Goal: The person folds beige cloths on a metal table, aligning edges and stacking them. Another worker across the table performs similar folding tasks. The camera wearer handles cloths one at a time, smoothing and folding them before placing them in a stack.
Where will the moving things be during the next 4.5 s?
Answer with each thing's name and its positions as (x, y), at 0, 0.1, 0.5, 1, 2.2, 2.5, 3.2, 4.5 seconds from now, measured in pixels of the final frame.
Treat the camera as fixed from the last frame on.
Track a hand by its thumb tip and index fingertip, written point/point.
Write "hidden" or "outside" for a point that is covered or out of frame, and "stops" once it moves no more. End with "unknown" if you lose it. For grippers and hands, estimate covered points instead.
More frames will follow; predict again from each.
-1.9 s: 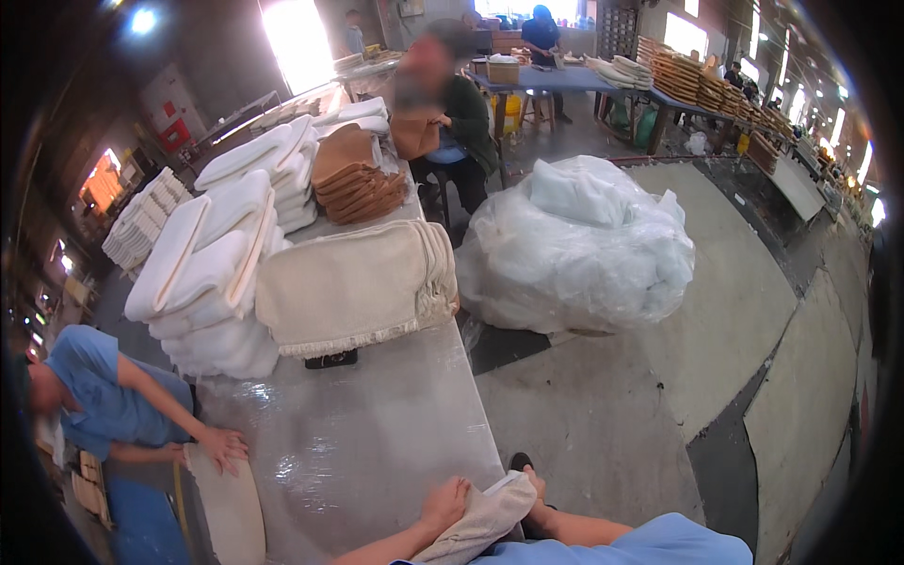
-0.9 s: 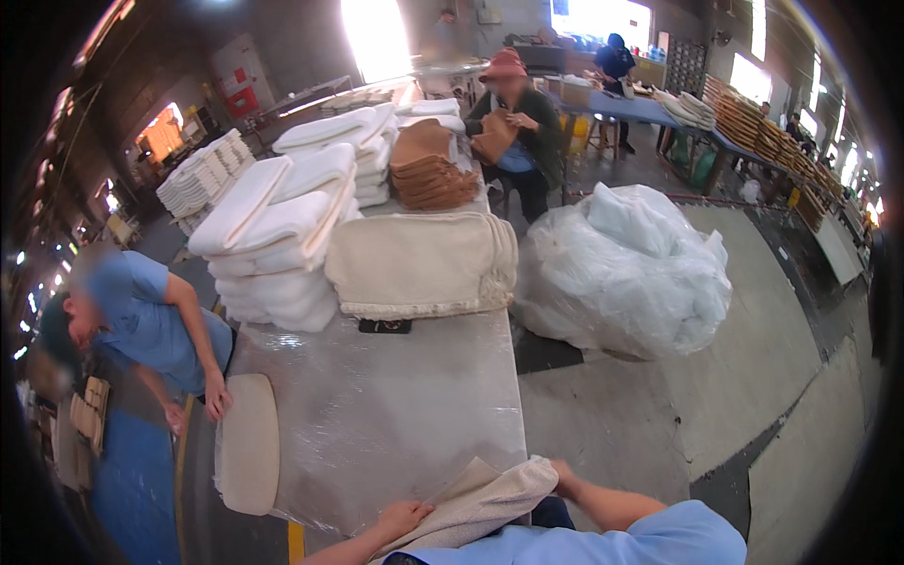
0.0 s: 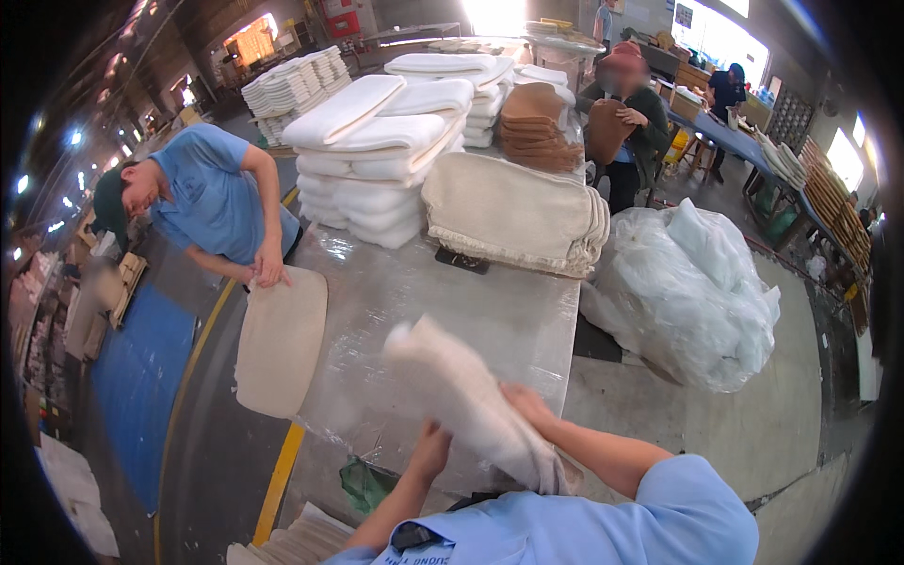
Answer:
beige fabric-covered cushion panel: (473, 405) (507, 372) (503, 415) (488, 421) (522, 452) (538, 456) (541, 476) (551, 476)
left hand: (458, 432)/(458, 415) (486, 375)/(481, 353) (509, 416)/(511, 411) (505, 397)/(508, 398) (533, 398)/(524, 406) (552, 399)/(543, 406) (564, 401)/(554, 406) (585, 427)/(575, 429)
right hand: (500, 387)/(492, 397) (529, 365)/(507, 375) (509, 424)/(495, 418) (553, 392)/(546, 386) (590, 407)/(564, 402) (573, 425)/(553, 422) (570, 462)/(552, 461) (588, 431)/(587, 434)

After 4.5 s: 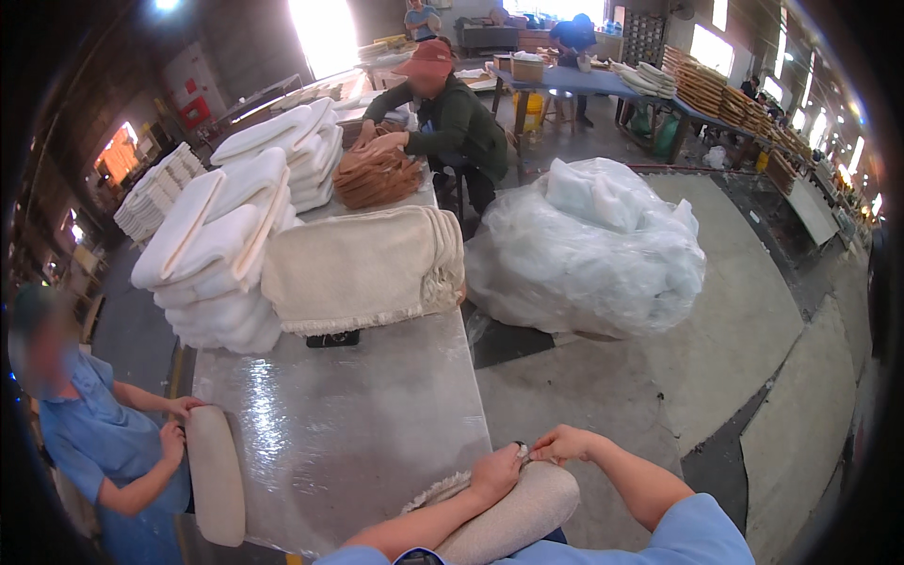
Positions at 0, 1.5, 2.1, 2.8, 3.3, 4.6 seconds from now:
beige fabric-covered cushion panel: (511, 514) (529, 518) (526, 520) (502, 531) (508, 537) (438, 521)
left hand: (522, 456)/(514, 460) (538, 465)/(532, 469) (538, 471)/(530, 471) (527, 473)/(512, 479) (517, 482)/(512, 485) (357, 520)/(372, 509)
right hand: (529, 456)/(531, 457) (538, 469)/(541, 474) (538, 474)/(543, 477) (525, 476)/(514, 484) (518, 489)/(511, 494) (512, 543)/(471, 515)

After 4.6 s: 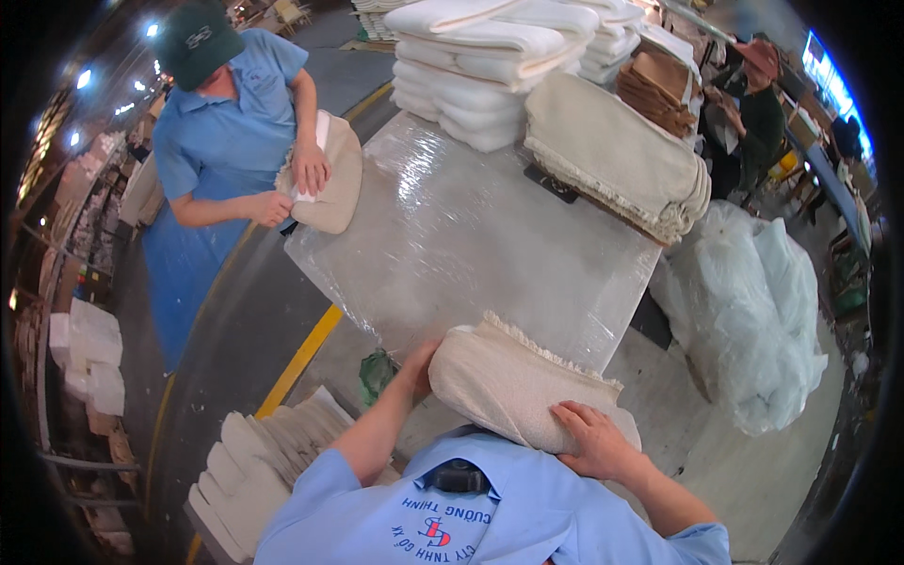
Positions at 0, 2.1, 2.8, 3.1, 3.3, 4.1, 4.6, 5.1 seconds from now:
beige fabric-covered cushion panel: (523, 393) (550, 387) (555, 386) (554, 390) (552, 390) (544, 385) (545, 407) (545, 411)
right hand: (561, 458)/(557, 408) (612, 392)/(612, 386) (622, 392)/(620, 391) (619, 389)/(613, 389) (617, 386)/(612, 389) (608, 388)/(600, 391) (604, 401)/(599, 399) (603, 399)/(599, 401)

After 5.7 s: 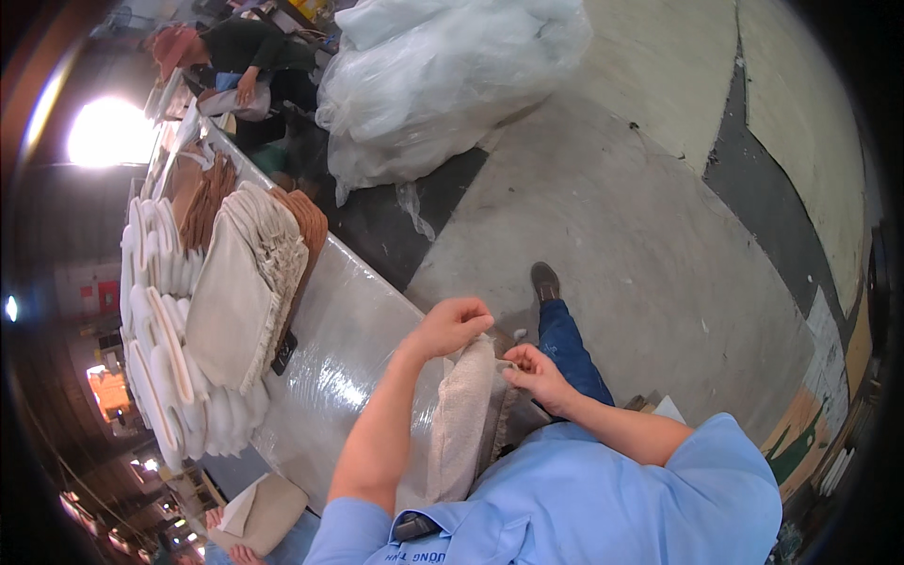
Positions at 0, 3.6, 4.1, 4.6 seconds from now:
beige fabric-covered cushion panel: (462, 421) (524, 381) (516, 381) (514, 388)
left hand: (490, 322)/(485, 324) (541, 319)/(527, 323) (545, 318)/(524, 319) (537, 334)/(522, 330)

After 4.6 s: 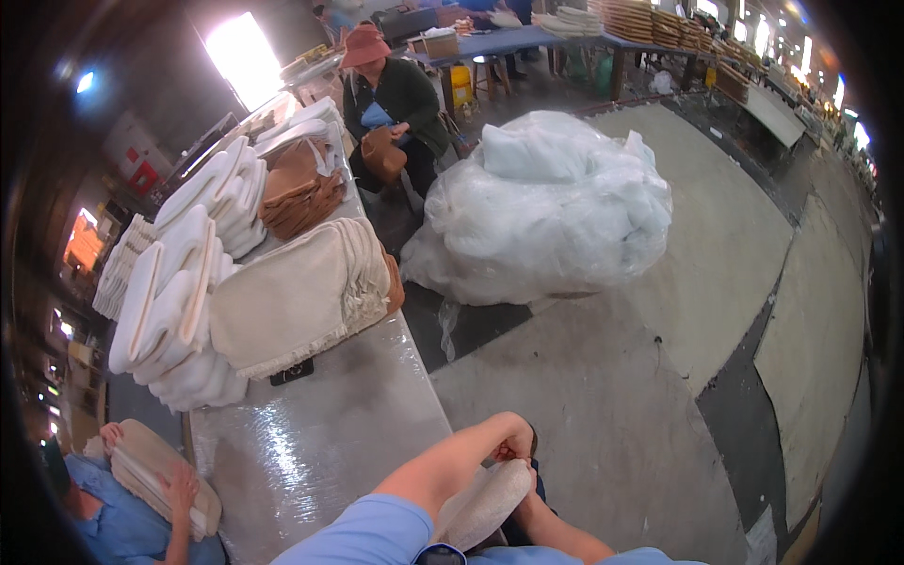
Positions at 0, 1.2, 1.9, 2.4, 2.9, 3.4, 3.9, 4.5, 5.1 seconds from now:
beige fabric-covered cushion panel: (483, 506) (447, 515) (464, 513) (511, 511) (504, 524) (515, 535) (508, 519) (472, 512) (470, 516)
left hand: (522, 472)/(513, 464) (524, 467)/(496, 468) (526, 462)/(513, 465) (532, 459)/(523, 465) (530, 453)/(523, 462) (527, 465)/(521, 473) (524, 455)/(514, 460) (457, 484)/(450, 489) (454, 484)/(445, 489)

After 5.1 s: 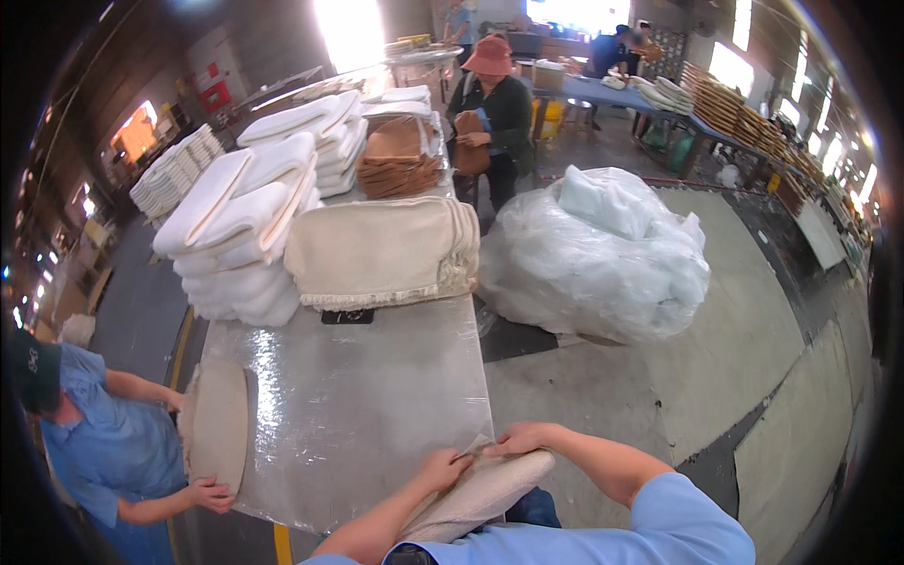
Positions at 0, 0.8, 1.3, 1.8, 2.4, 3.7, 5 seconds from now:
beige fabric-covered cushion panel: (477, 496) (458, 500) (457, 505) (455, 500) (424, 495) (472, 460) (480, 497)
left hand: (474, 461)/(460, 466) (429, 460)/(422, 464) (417, 475)/(407, 481) (385, 485)/(379, 485) (383, 493)/(390, 486) (447, 447)/(436, 450) (400, 542)/(402, 559)
right hand: (492, 454)/(502, 452) (466, 448)/(469, 445) (480, 431)/(483, 428) (479, 433)/(491, 430) (419, 458)/(429, 448) (516, 434)/(493, 444) (525, 444)/(543, 431)

